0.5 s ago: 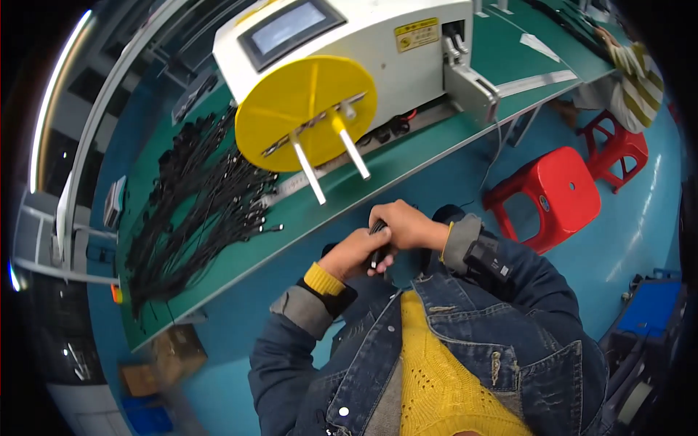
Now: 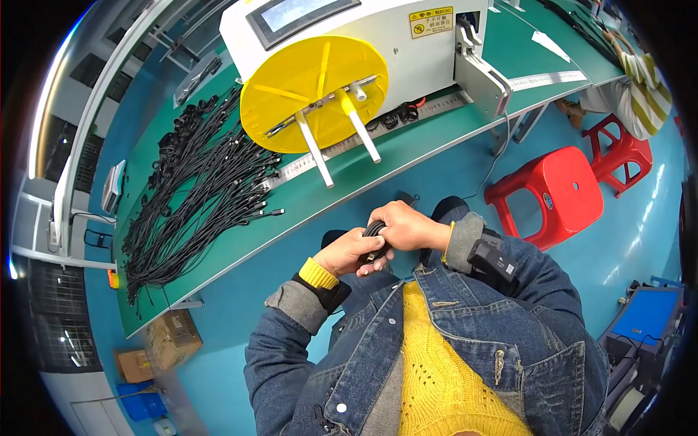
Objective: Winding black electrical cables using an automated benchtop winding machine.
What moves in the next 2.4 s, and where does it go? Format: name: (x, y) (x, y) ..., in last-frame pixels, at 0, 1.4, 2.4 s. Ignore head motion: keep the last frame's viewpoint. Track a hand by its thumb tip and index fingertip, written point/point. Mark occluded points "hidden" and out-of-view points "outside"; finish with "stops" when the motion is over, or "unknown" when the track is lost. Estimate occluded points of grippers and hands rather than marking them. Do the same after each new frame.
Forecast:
coiled black cable: (374, 240) (340, 170) (340, 167)
left hand: (382, 237)/(389, 253) (360, 169)/(357, 173) (354, 161)/(351, 162)
right hand: (376, 238)/(380, 233) (376, 155)/(374, 155) (375, 141)/(380, 151)

